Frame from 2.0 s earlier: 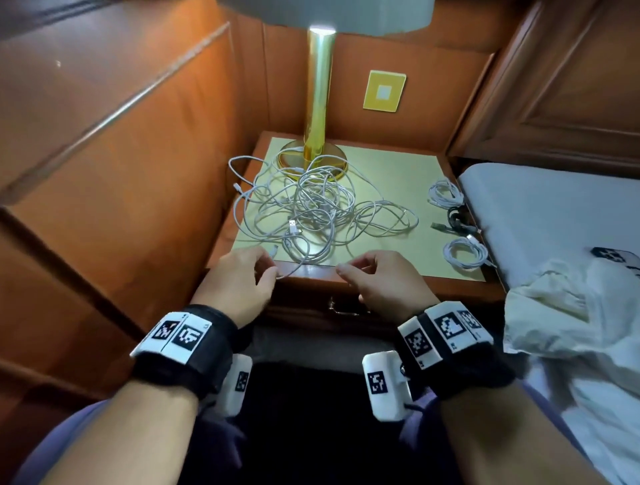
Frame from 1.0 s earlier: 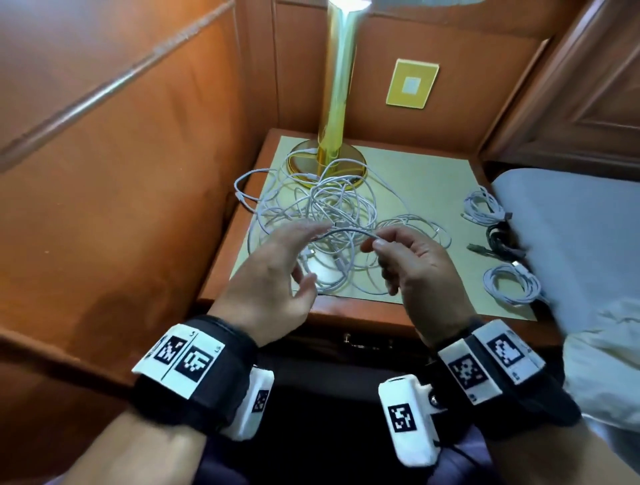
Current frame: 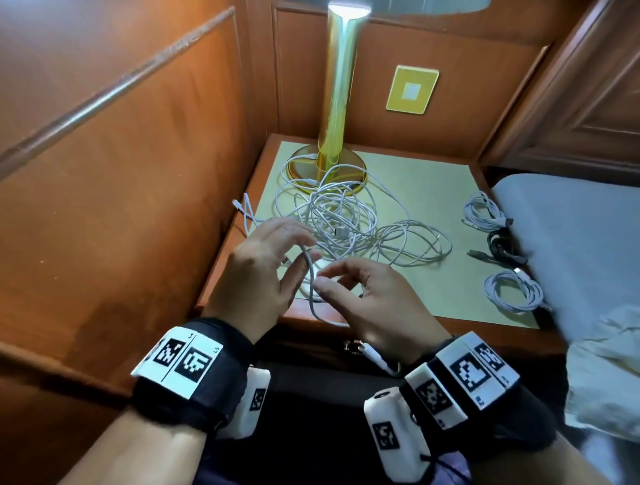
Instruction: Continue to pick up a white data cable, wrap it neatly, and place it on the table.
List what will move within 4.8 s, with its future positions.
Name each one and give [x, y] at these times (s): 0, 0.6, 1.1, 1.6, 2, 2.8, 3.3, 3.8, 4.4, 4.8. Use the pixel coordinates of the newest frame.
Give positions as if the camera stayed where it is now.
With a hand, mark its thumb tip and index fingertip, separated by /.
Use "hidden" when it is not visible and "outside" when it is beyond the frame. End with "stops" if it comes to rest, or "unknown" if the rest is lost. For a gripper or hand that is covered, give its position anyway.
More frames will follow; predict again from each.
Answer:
white data cable: [310, 275] [314, 264] [310, 252] [268, 268] [247, 267] outside outside outside [442, 400] outside
left hand: [305, 251]/[311, 245] [307, 244]/[302, 235] [223, 198]/[219, 215] [246, 188]/[244, 208] [221, 181]/[217, 192] outside/[317, 461] outside [429, 476]/[454, 408] [190, 332]/[213, 328] outside/[453, 396]
right hand: [314, 280]/[318, 283] [317, 282]/[321, 294] [451, 225]/[463, 246] [296, 301]/[326, 232] [273, 287]/[276, 294] outside outside outside outside outside

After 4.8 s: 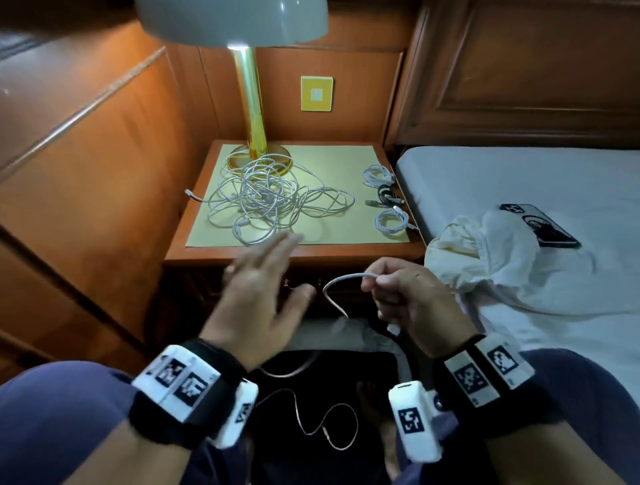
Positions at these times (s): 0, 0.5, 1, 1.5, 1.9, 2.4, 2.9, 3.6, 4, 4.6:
white data cable: [328, 295] [328, 250] [349, 316] [370, 325] [327, 251] [331, 315] [328, 305] [331, 308] [323, 307] [375, 252]
left hand: [303, 287]/[298, 242] [258, 256]/[246, 281] [309, 296]/[303, 303] [336, 326]/[332, 343] [271, 281]/[272, 284] [326, 306]/[331, 293] [306, 291]/[312, 294] [313, 294]/[320, 291] [310, 293]/[319, 290] [220, 240]/[225, 230]
right hand: [379, 281]/[368, 288] [442, 244]/[426, 227] [386, 262]/[373, 264] [421, 255]/[417, 269] [406, 263]/[403, 265] [344, 313]/[336, 331] [350, 319]/[329, 302] [338, 307]/[356, 297] [339, 305]/[326, 306] [425, 249]/[416, 257]

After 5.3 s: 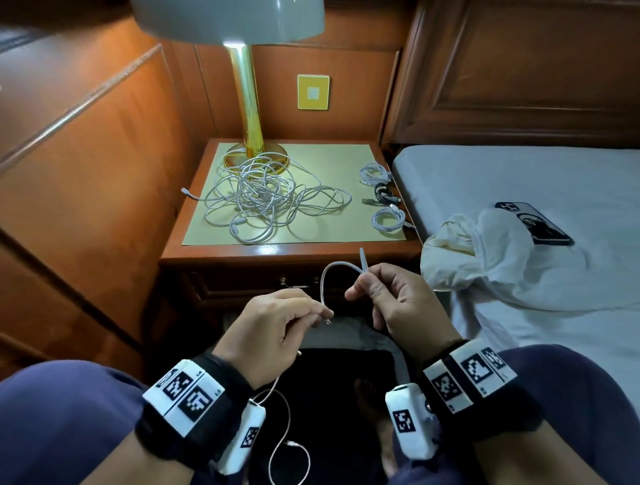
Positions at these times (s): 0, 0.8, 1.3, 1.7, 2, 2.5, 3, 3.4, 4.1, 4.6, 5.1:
white data cable: [330, 272] [330, 302] [334, 328] [338, 329] [338, 316] [327, 302] [330, 309] [404, 243] [373, 261] [337, 293] [339, 293]
left hand: [312, 313]/[330, 316] [319, 299]/[315, 297] [305, 291]/[324, 286] [281, 268]/[285, 289] [335, 323]/[331, 295] [311, 290]/[313, 275] [313, 290]/[323, 281] [229, 254]/[237, 253] [269, 285]/[272, 289] [319, 292]/[323, 283] [314, 291]/[296, 258]
right hand: [364, 276]/[359, 294] [347, 285]/[344, 305] [350, 295]/[347, 316] [344, 298]/[344, 325] [355, 284]/[353, 311] [356, 283]/[342, 301] [352, 283]/[354, 310] [452, 235]/[445, 255] [406, 251]/[402, 277] [364, 273]/[369, 302] [364, 272]/[377, 301]

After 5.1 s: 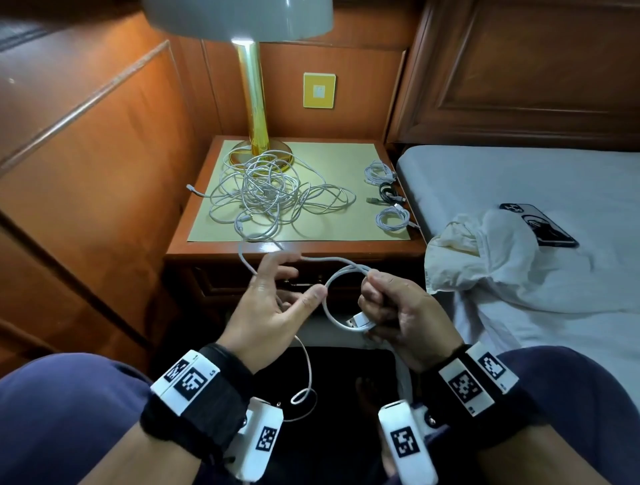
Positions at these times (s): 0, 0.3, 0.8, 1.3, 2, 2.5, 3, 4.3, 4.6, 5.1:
white data cable: [345, 290] [377, 256] [347, 285] [340, 299] [341, 288] [375, 266] [409, 248] [447, 239] [413, 254] [363, 281]
left hand: [321, 288]/[303, 255] [257, 267]/[265, 253] [340, 303]/[319, 264] [334, 303]/[338, 306] [298, 288]/[301, 281] [292, 273]/[277, 252] [278, 253]/[258, 253] [231, 242]/[205, 242] [238, 260]/[223, 253] [342, 322]/[342, 296]
right hand: [370, 270]/[384, 299] [414, 250]/[421, 277] [377, 270]/[390, 302] [365, 274]/[377, 308] [369, 265]/[373, 299] [423, 237]/[417, 268] [472, 222]/[459, 249] [510, 221]/[489, 243] [456, 232]/[442, 263] [392, 255]/[388, 286]

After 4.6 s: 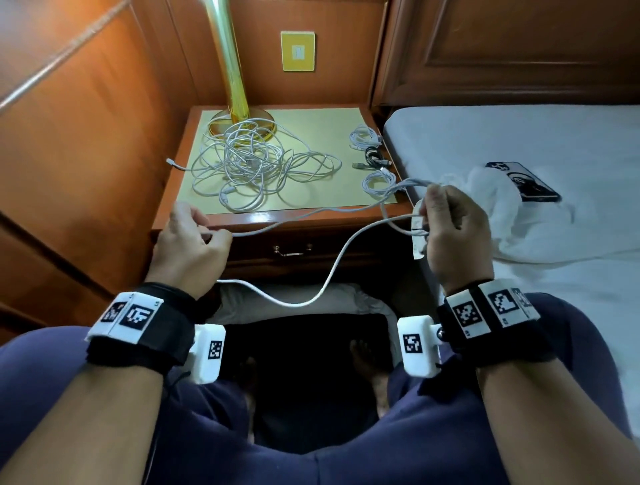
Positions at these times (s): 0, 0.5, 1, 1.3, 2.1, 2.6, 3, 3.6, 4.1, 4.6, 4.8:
white data cable: [395, 210] [347, 239] [376, 226] [390, 208] [377, 211] [323, 279] [367, 227] [340, 262] [330, 285] [363, 246] [355, 251]
left hand: [221, 228]/[207, 222] [328, 281]/[327, 256] [315, 310]/[311, 309] [299, 315]/[296, 300] [316, 269]/[321, 271] [312, 250]/[311, 251] [278, 236]/[290, 231] [325, 264]/[328, 268] [300, 255]/[308, 253] [296, 277]/[297, 274] [292, 277]/[297, 271]
right hand: [436, 185]/[424, 217] [373, 211]/[371, 243] [422, 189]/[408, 221] [434, 184]/[426, 212] [397, 200]/[379, 230] [336, 238]/[344, 281] [409, 197]/[419, 229] [347, 253]/[353, 282] [340, 247]/[358, 276] [391, 219]/[389, 247] [381, 223]/[379, 252]

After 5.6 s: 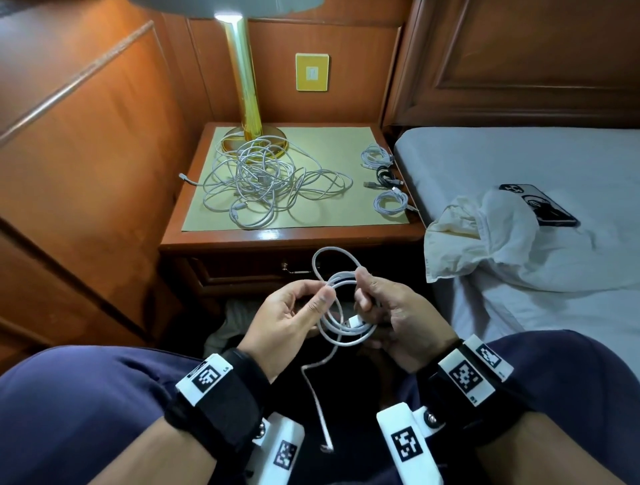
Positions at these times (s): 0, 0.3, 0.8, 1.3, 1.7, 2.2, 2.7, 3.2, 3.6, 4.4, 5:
white data cable: [343, 305] [342, 304] [340, 306] [338, 285] [366, 260] [365, 257] [361, 248] [377, 240] [384, 245] [335, 301] [335, 299]
left hand: [332, 285]/[332, 292] [334, 295]/[324, 293] [329, 298]/[319, 282] [335, 290]/[325, 272] [312, 265]/[313, 264] [309, 259]/[265, 286] [294, 247]/[246, 279] [294, 267]/[251, 286] [294, 264]/[302, 265] [313, 276]/[317, 272] [319, 270]/[338, 285]
right hand: [361, 265]/[365, 304] [358, 266]/[364, 305] [355, 268]/[360, 307] [349, 258]/[341, 291] [390, 232]/[393, 268] [389, 237]/[390, 270] [374, 245]/[376, 262] [386, 243]/[392, 251] [415, 233]/[402, 257] [339, 267]/[359, 309] [355, 259]/[372, 302]

